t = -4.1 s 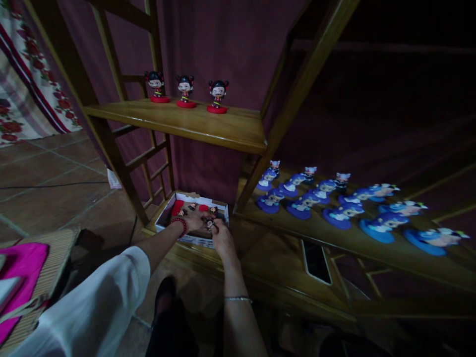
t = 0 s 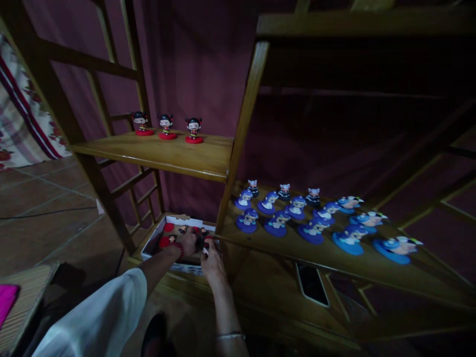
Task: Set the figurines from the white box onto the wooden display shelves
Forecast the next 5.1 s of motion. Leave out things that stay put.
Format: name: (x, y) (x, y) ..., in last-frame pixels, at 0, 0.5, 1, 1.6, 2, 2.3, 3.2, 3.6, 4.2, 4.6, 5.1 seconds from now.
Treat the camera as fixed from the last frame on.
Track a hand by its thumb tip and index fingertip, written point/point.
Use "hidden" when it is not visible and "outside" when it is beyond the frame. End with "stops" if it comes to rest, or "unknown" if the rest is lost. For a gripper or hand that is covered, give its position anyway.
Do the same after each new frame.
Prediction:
black-haired doll figurine with dark base: (205, 248) (196, 252) (180, 270) (160, 291) (123, 329) outside outside outside outside outside outside
right hand: (206, 254)/(203, 241) (196, 256)/(196, 240) (183, 274)/(182, 251) (162, 297)/(171, 259) (119, 347)/(145, 280) outside/(123, 291) outside/(123, 310) outside/(111, 324) outside/(96, 328) outside/(82, 328) outside/(61, 346)

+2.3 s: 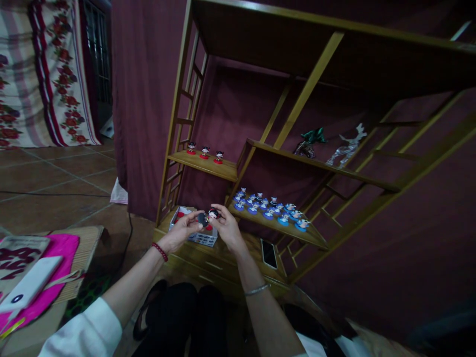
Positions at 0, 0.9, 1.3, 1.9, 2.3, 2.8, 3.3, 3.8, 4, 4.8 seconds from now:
left hand: (205, 226)/(206, 213) (211, 227)/(214, 214) (212, 227)/(215, 215) (212, 227)/(216, 217) (210, 226)/(213, 218) (206, 226)/(211, 221) (202, 224)/(207, 223) (200, 221)/(207, 222) (199, 221)/(205, 222) (203, 223)/(208, 217)
right hand: (210, 219)/(212, 206) (217, 219)/(218, 206) (217, 220)/(218, 206) (215, 220)/(214, 207) (213, 220)/(210, 207) (211, 221)/(207, 209) (208, 222)/(203, 209) (206, 221)/(200, 210) (206, 222)/(200, 210) (210, 220)/(205, 208)

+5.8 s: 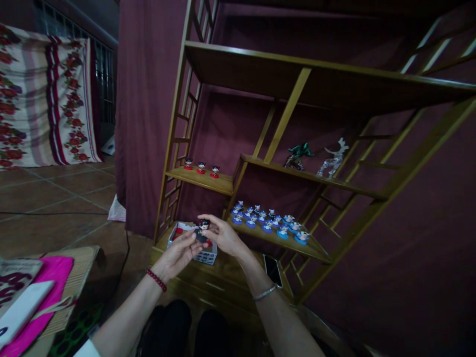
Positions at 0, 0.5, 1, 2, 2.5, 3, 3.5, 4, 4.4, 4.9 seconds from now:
black-haired doll figurine with dark base: (203, 230) (197, 222) (203, 202) (208, 177) (213, 174) (224, 174) stops
left hand: (198, 236)/(202, 231) (193, 229)/(197, 223) (198, 210)/(199, 203) (205, 185)/(205, 179) (202, 178)/(207, 175) (210, 177)/(214, 178) (209, 177)/(211, 179) stops
right hand: (203, 233)/(199, 219) (195, 224)/(194, 211) (200, 205)/(199, 193) (205, 179)/(206, 170) (212, 174)/(212, 166) (222, 174)/(223, 167) (224, 176)/(227, 170) (226, 176)/(230, 169) (226, 176)/(236, 168) (214, 180)/(212, 178)

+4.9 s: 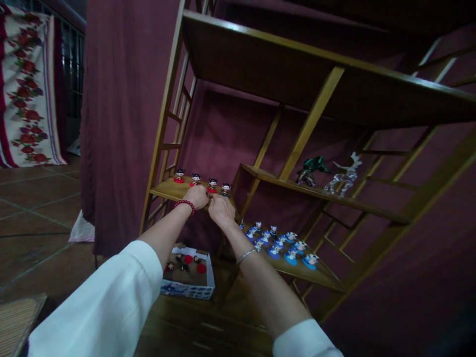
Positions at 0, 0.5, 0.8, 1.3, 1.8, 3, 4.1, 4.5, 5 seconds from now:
left hand: (207, 197)/(207, 197) (207, 197)/(208, 198) (207, 198)/(209, 198) (190, 190)/(187, 192) (190, 188)/(189, 183) (187, 184)/(186, 185) (183, 184)/(182, 185) stops
right hand: (213, 200)/(209, 196) (215, 202)/(211, 200) (214, 202)/(211, 199) (206, 197)/(205, 191) (191, 190)/(194, 185) (189, 187)/(190, 185) (205, 194)/(206, 192) stops

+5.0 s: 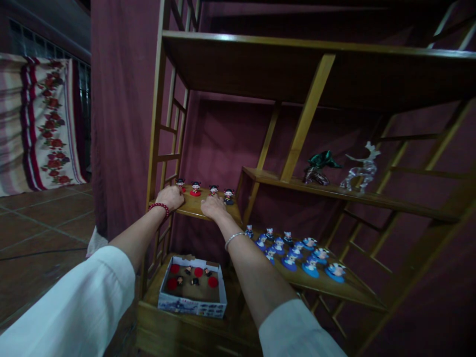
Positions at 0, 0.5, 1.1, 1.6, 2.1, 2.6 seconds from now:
left hand: (182, 195)/(181, 195) (182, 195)/(181, 195) (182, 195)/(182, 195) (182, 195)/(180, 195) (181, 204)/(181, 204) (177, 238)/(178, 210)
right hand: (203, 201)/(208, 201) (203, 201)/(207, 201) (203, 201)/(206, 202) (203, 202)/(207, 202) (204, 211)/(200, 206) (198, 245)/(199, 217)

